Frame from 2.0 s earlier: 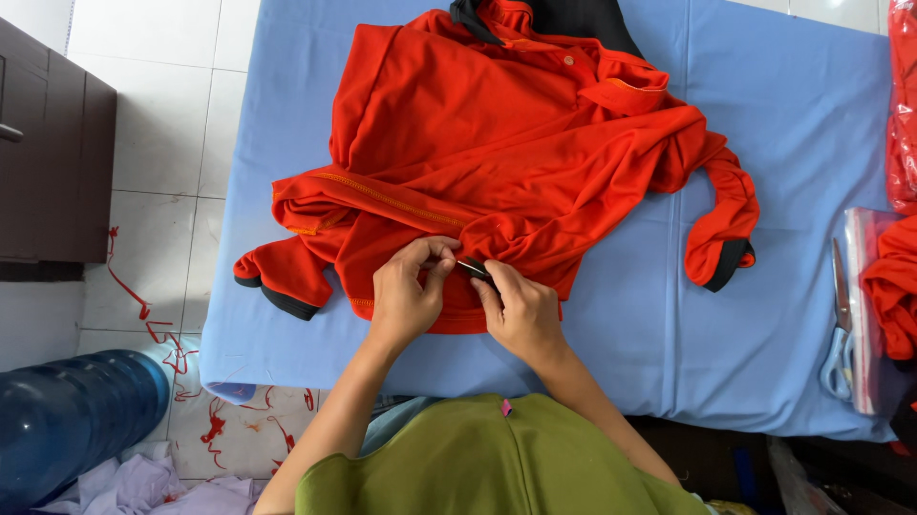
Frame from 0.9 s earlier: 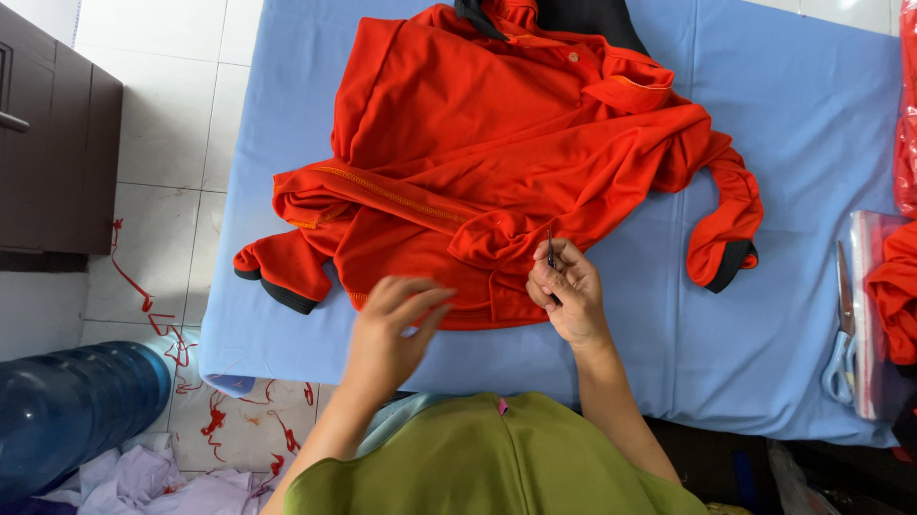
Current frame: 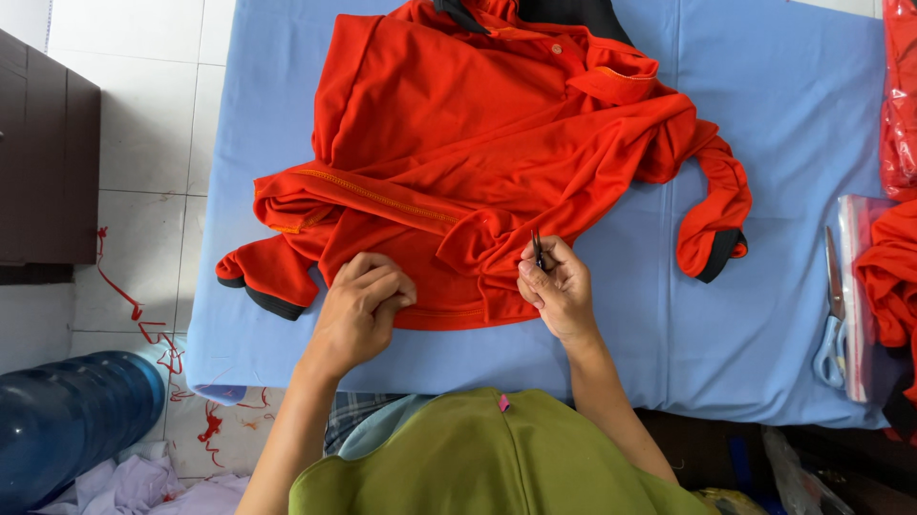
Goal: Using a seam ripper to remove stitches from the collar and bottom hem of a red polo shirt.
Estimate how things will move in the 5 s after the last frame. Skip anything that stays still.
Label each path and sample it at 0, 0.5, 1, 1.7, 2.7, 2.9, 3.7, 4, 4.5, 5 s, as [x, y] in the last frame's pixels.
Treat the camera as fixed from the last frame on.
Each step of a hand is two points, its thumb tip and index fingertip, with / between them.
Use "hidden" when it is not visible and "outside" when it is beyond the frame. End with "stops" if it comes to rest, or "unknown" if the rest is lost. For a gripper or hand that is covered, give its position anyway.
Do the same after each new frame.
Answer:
small black thread snips: [537, 252] [530, 260] [530, 263] [527, 260] [525, 259] [529, 259] [549, 316] [519, 312] [523, 317] [517, 319]
left hand: [413, 297]/[410, 307] [469, 282]/[461, 278] [456, 280]/[450, 285] [493, 243]/[493, 252] [501, 252]/[501, 263] [501, 253]/[499, 263] [283, 349]/[263, 342] [475, 343]/[453, 294] [477, 316]/[471, 319] [489, 332]/[475, 316]
right hand: [524, 271]/[524, 264] [512, 276]/[515, 270] [509, 277]/[515, 271] [509, 262]/[514, 263] [523, 275]/[537, 277] [528, 273]/[535, 276] [525, 326]/[528, 328] [491, 317]/[483, 308] [499, 323]/[492, 302] [509, 317]/[500, 311]

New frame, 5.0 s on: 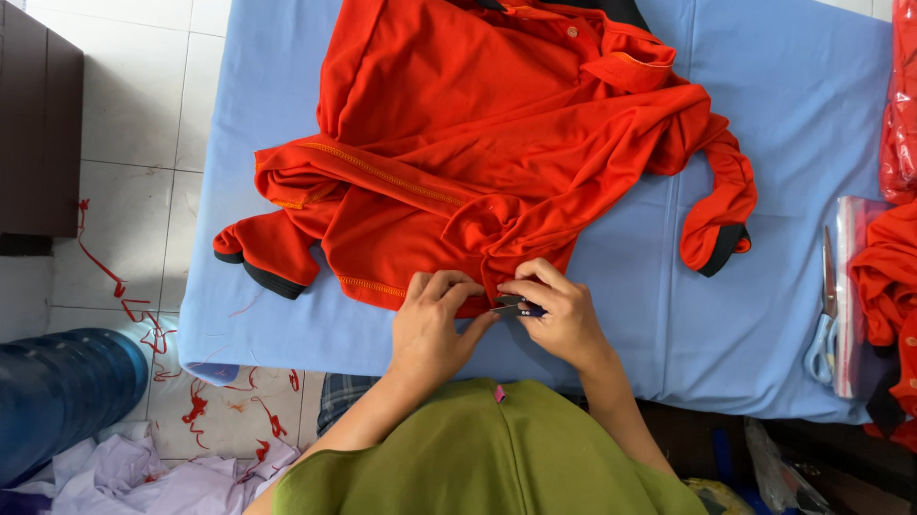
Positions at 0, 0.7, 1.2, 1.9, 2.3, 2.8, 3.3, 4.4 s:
small black thread snips: [521, 306] [528, 294] [531, 291] [532, 293] [536, 290] [537, 285] [539, 286] [523, 281]
left hand: [493, 318]/[479, 301] [497, 293]/[486, 279] [489, 275]/[492, 276] [488, 274]/[491, 278] [485, 275]/[484, 277] [498, 283]/[495, 266] [502, 285]/[497, 279] [502, 289]/[502, 282]
right hand: [513, 303]/[505, 297] [503, 287]/[501, 293] [507, 284]/[506, 291] [508, 282]/[507, 287] [511, 281]/[510, 289] [511, 280]/[510, 289] [519, 295]/[513, 291] [497, 284]/[503, 300]

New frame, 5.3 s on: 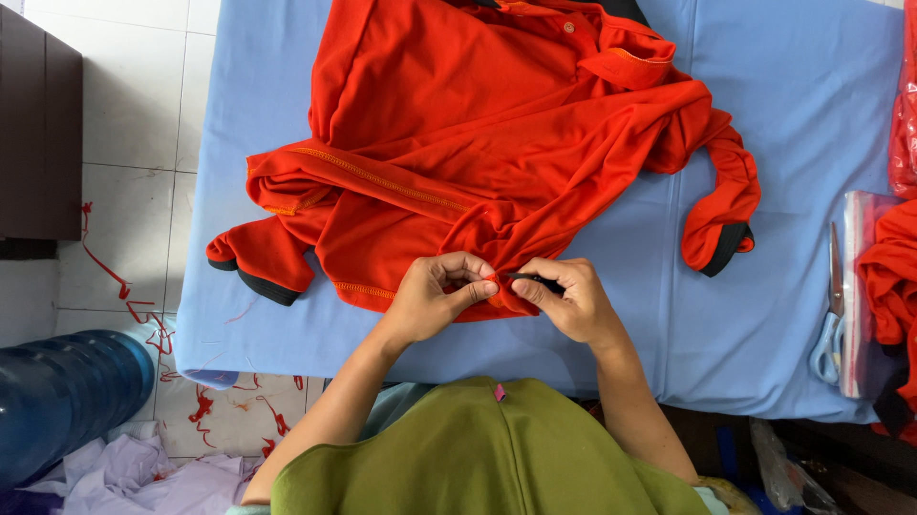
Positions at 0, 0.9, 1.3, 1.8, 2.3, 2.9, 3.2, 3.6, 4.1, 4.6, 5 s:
red polo shirt with black collar: [473, 142] [477, 147] [482, 145] [495, 145] [500, 144] [501, 143] [506, 151] [502, 144] [489, 142] [498, 159] [528, 252]
small black thread snips: [537, 282] [750, 347] [600, 290] [636, 306] [711, 331] [695, 349] [631, 334] [717, 353] [683, 332] [652, 314] [868, 508]
left hand: [500, 297]/[498, 287] [329, 301]/[366, 272] [448, 295]/[460, 282] [387, 281]/[395, 273] [376, 282]/[382, 281] [362, 269]/[364, 257] [377, 261]/[385, 247] [396, 247]/[385, 226] [378, 233]/[367, 214] [269, 288]/[287, 277] [237, 474]/[245, 476]
right hand: [515, 284]/[520, 304] [715, 318]/[723, 316] [577, 287]/[583, 285] [602, 299]/[608, 288] [679, 322]/[676, 335] [645, 345]/[653, 329] [611, 337]/[612, 334] [686, 347]/[681, 355] [704, 415]/[690, 431] [631, 306]/[645, 305] [826, 498]/[811, 510]

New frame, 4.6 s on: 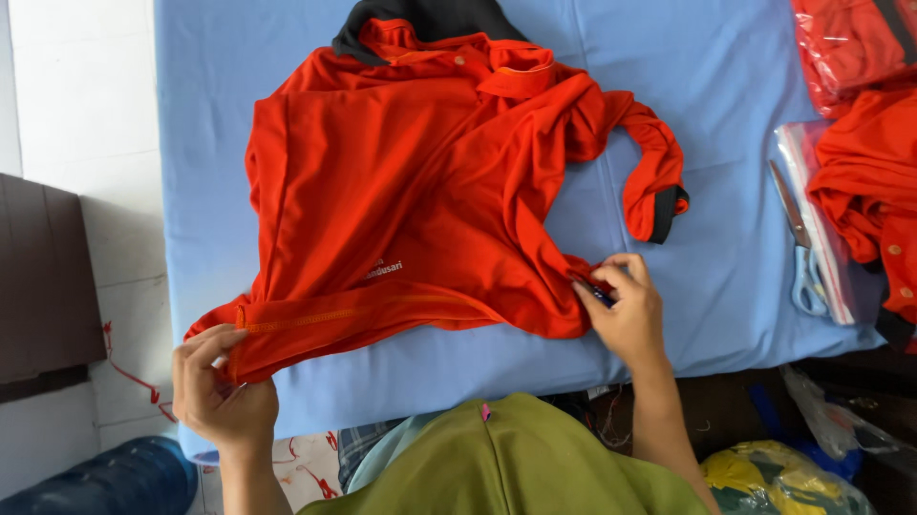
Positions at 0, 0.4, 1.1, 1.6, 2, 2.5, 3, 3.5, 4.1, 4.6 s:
red polo shirt with black collar: [413, 193] [441, 271] [448, 255] [452, 249] [453, 246] [442, 276] [447, 272] [450, 262] [443, 264] [439, 268]
small black thread snips: [600, 295] [843, 433] [737, 183] [750, 197] stops
left hand: [233, 360]/[241, 347] outside [281, 297]/[265, 310] [242, 293]/[211, 268] [463, 269]/[471, 277] [460, 342]/[456, 341] [422, 201]/[421, 197] [435, 201]/[416, 157] [430, 203]/[427, 201] [430, 202]/[429, 200]
right hand: [581, 292]/[595, 288] [803, 432]/[791, 449] [725, 195]/[747, 186] [691, 189]/[694, 177] [589, 98]/[596, 89] [705, 115]/[710, 107] [685, 392]/[686, 397] [446, 190]/[461, 196] [449, 206]/[457, 207] [445, 207]/[451, 207]

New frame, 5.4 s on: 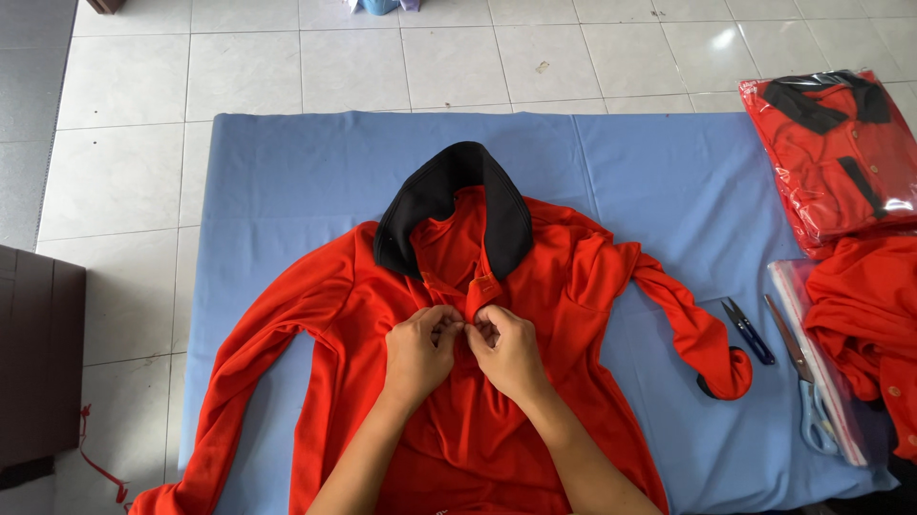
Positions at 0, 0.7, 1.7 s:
left hand: [458, 331]/[460, 330] [451, 318]/[453, 319] [479, 323]/[474, 306]
right hand: [469, 336]/[472, 334] [459, 329]/[461, 331] [502, 293]/[502, 294]

